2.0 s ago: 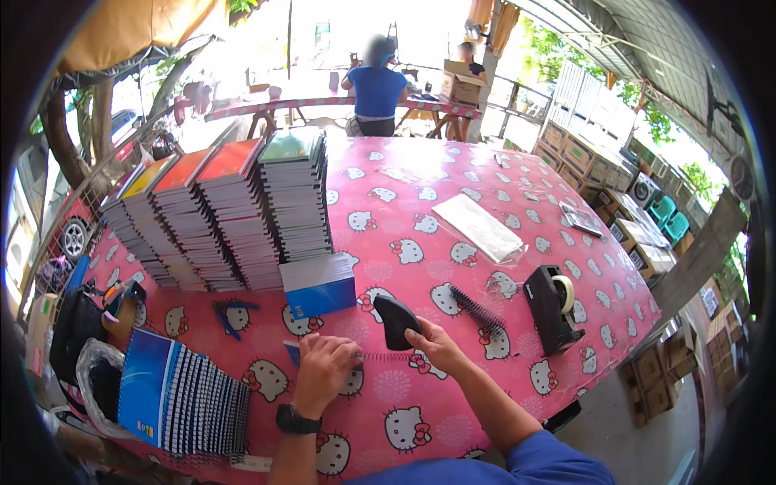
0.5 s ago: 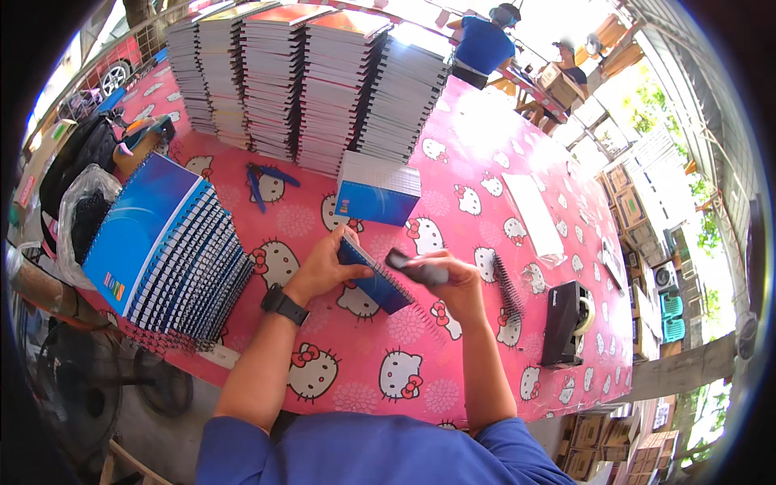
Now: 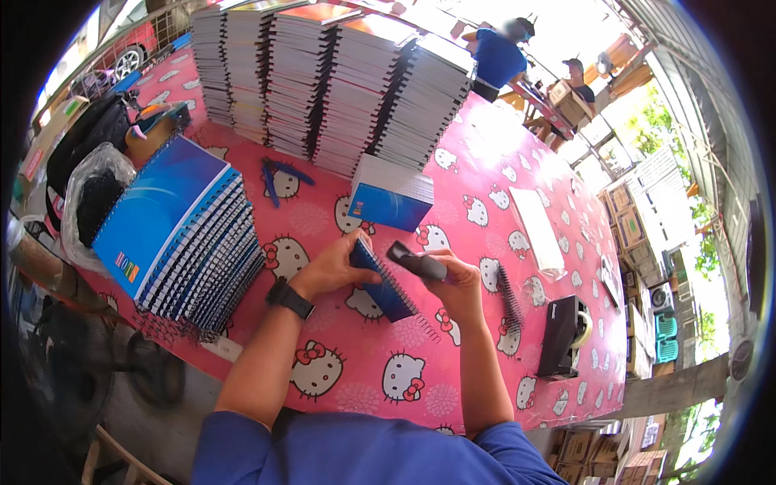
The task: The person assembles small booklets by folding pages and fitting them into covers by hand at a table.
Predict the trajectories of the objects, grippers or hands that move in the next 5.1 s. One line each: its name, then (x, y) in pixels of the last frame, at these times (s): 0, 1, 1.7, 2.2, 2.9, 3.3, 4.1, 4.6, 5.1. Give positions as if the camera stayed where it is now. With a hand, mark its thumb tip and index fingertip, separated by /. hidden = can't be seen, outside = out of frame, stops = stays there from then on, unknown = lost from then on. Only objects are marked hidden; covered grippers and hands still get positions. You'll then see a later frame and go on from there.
black rubber pad: (416, 262) (419, 260) (391, 287) (415, 260) (393, 274) (387, 292) (412, 260) (426, 252) (412, 269)
blue notebook: (383, 283) (391, 275) (372, 258) (391, 282) (366, 266) (370, 266) (395, 285) (403, 283) (407, 287)
black spiral coil: (404, 297) (407, 270) (408, 279) (409, 285) hidden hidden (407, 282) (411, 274) (415, 291)
left hand: (378, 278)/(368, 250) (381, 256)/(375, 244) (375, 256)/(373, 244) (380, 272)/(378, 258) (372, 250)/(376, 247) (375, 251)/(380, 249) (372, 258)/(379, 249) (379, 261)/(384, 252) (382, 287)/(385, 271)
right hand: (424, 275)/(416, 255) (421, 277)/(421, 256) (397, 316)/(387, 278) (435, 270)/(414, 260) (391, 301)/(393, 264) (391, 320)/(382, 281) (435, 265)/(416, 254) (408, 261)/(420, 236) (388, 293)/(406, 278)

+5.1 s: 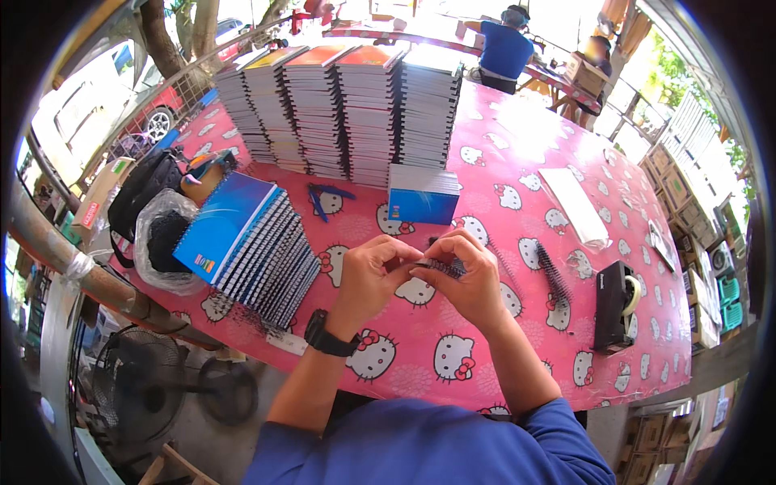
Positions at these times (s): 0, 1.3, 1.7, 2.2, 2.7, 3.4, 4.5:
black rubber pad: (434, 242) (434, 242) (434, 242) (434, 242) (434, 242) (434, 242) (435, 272)
blue notebook: (439, 267) (222, 222) stops
blue notebook: (423, 206) (423, 206) (417, 204) (409, 293) (408, 287) (413, 287) (401, 307)
black spiral coil: (506, 268) (506, 268) (506, 268) (506, 268) (491, 270) (463, 287) (464, 329)
left hand: (417, 269)/(417, 254) (149, 237)/(140, 223) (204, 359)/(161, 353) (398, 299)/(411, 278) (401, 285)/(405, 273) (408, 285)/(406, 276) (416, 311)/(414, 298)
right hand: (418, 270)/(432, 255) (285, 181)/(295, 158) (439, 193)/(435, 188) (414, 301)/(416, 290) (467, 263)/(465, 251) (440, 294)/(434, 280) (425, 296)/(419, 251)

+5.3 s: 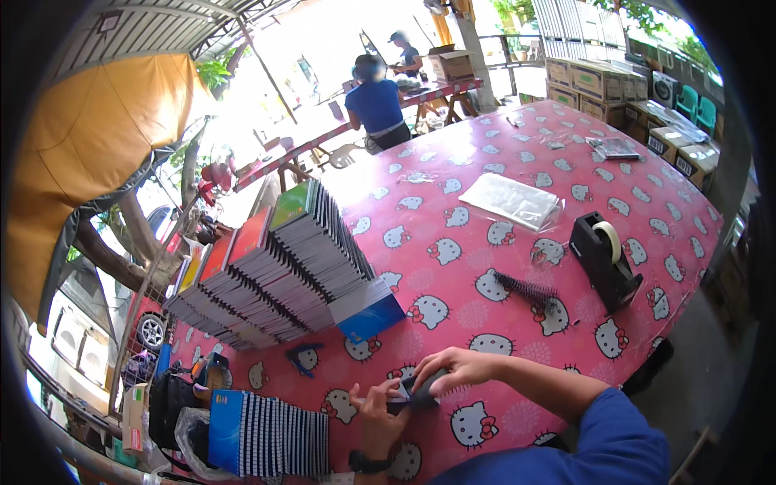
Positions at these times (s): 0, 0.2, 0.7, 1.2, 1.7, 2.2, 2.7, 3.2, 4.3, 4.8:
black rubber pad: (423, 387) (418, 386) (418, 380) (416, 386) (409, 366) (428, 361) stops
blue notebook: (403, 400) (402, 403) (405, 403) (413, 400) (410, 401) (394, 407) (380, 421) (250, 458) (223, 424) (223, 424)
blue notebook: (371, 319) (371, 319) (371, 319) (371, 319) (371, 319) (371, 319) (371, 319) (371, 319) (393, 385) (412, 398)
black spiral coil: (453, 393) (449, 390) (451, 393) (453, 397) (425, 392) (389, 390) (390, 408) hidden hidden hidden
left hand: (414, 401)/(402, 385) (417, 403)/(390, 379) (403, 405)/(378, 391) (410, 401)/(390, 393) (411, 400)/(389, 391) (398, 397)/(382, 392) (386, 418)/(371, 415) (247, 447)/(208, 428) (377, 393)/(359, 369) (399, 404)/(398, 395)
right hand: (429, 398)/(421, 385) (423, 397)/(418, 380) (419, 392)/(414, 381) (414, 396)/(408, 378) (409, 384)/(408, 361) (390, 401)/(383, 385) (384, 421)/(379, 405) (273, 420)/(245, 379) (375, 379)/(367, 374) (511, 276)/(514, 265)

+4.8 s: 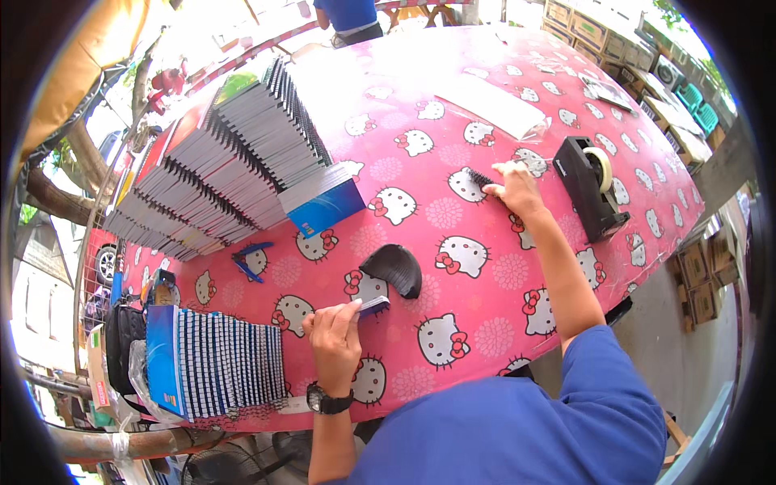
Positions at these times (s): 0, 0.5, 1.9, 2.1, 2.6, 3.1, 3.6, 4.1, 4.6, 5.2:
black rubber pad: (395, 268) (395, 268) (392, 272) (386, 277) (397, 274) (387, 295) (408, 246) (397, 316) (385, 297) (384, 268)
blue notebook: (369, 307) (372, 306) (348, 318) (342, 318) (350, 319) (359, 322) (368, 320) (358, 324) (348, 322) (374, 302)
black spiral coil: hidden (491, 191) (429, 306) (432, 317) (419, 328) (420, 322) (420, 319) (438, 318) (414, 322) (399, 295)
left hand: (356, 315)/(355, 304) (365, 311)/(361, 302) (389, 317)/(377, 310) (386, 323)/(375, 312) (365, 324)/(353, 318) (363, 326)/(352, 319) (378, 322)/(373, 312) (363, 327)/(351, 318) (367, 313)/(318, 290) (366, 310)/(340, 301)
right hand: (484, 180)/(488, 169) (486, 174)/(489, 166) (398, 288)/(367, 265) (416, 300)/(369, 278) (406, 282)/(388, 269) (391, 310)/(379, 291) (404, 272)/(407, 235) (406, 314)/(390, 299) (400, 306)/(384, 292) (379, 278)/(373, 273)

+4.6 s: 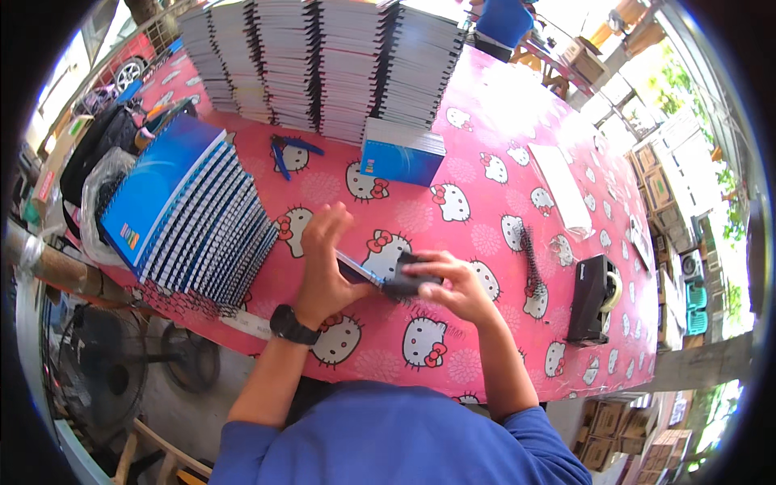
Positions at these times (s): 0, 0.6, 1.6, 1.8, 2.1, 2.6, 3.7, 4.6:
black rubber pad: (411, 275) (418, 250) (394, 265) (383, 294) (413, 259) (395, 256) (378, 297) (391, 246)
blue notebook: (361, 274) (388, 271) (368, 257) (367, 261) (391, 273) (389, 279) (365, 267) (395, 280)
black spiral coil: (428, 314) (419, 281) (423, 279) (424, 279) (425, 278) (412, 282) hidden (410, 280)
left hand: (384, 278)/(363, 227) (379, 274)/(359, 249) (369, 251)/(366, 245) (368, 252)/(365, 245) (369, 262)/(367, 252) (370, 270)/(368, 258) (361, 249)/(364, 246) (355, 261)/(365, 249)
right hand: (429, 292)/(413, 270) (421, 255)/(408, 246) (396, 298)/(393, 251) (394, 323)/(382, 279) (446, 269)/(419, 250) (411, 262)/(395, 246) (390, 324)/(377, 278) (408, 255)/(395, 243)

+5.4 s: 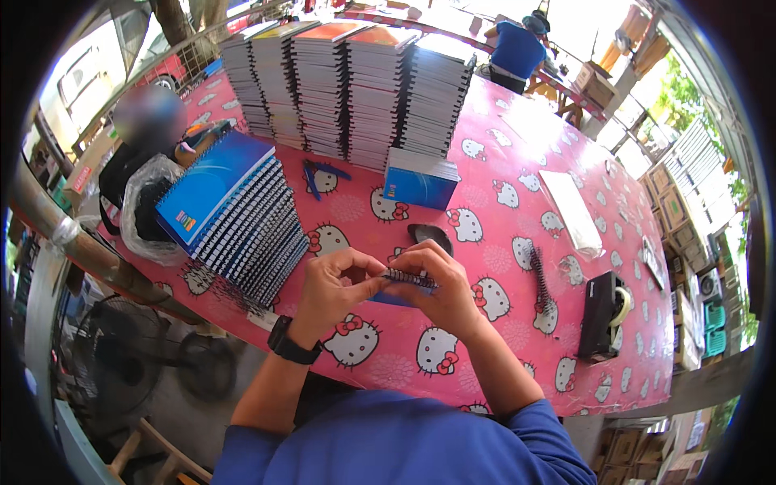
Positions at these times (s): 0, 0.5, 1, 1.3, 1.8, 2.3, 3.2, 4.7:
blue notebook: (399, 290) (388, 310) (375, 320) (336, 314) (205, 182) stops
blue notebook: (420, 188) (420, 188) (420, 188) (420, 188) (420, 188) (410, 186) (406, 287) (405, 290)
black spiral coil: (410, 278) (396, 293) (377, 302) (348, 307) hidden hidden hidden hidden
black spiral coil: hidden hidden hidden hidden hidden hidden (539, 266) (483, 295)
left hand: (384, 283)/(378, 270) (378, 298)/(372, 291) (366, 309)/(357, 304) (342, 311)/(325, 283) (168, 175)/(167, 160) (106, 372)/(78, 326) (390, 287)/(403, 273) (405, 293)/(405, 281)
right hand: (398, 279)/(397, 262) (380, 311)/(394, 283) (373, 313)/(379, 296) (341, 318)/(343, 293) (264, 146)/(271, 136) (431, 179)/(431, 168) (524, 265)/(533, 261) (441, 298)/(439, 289)

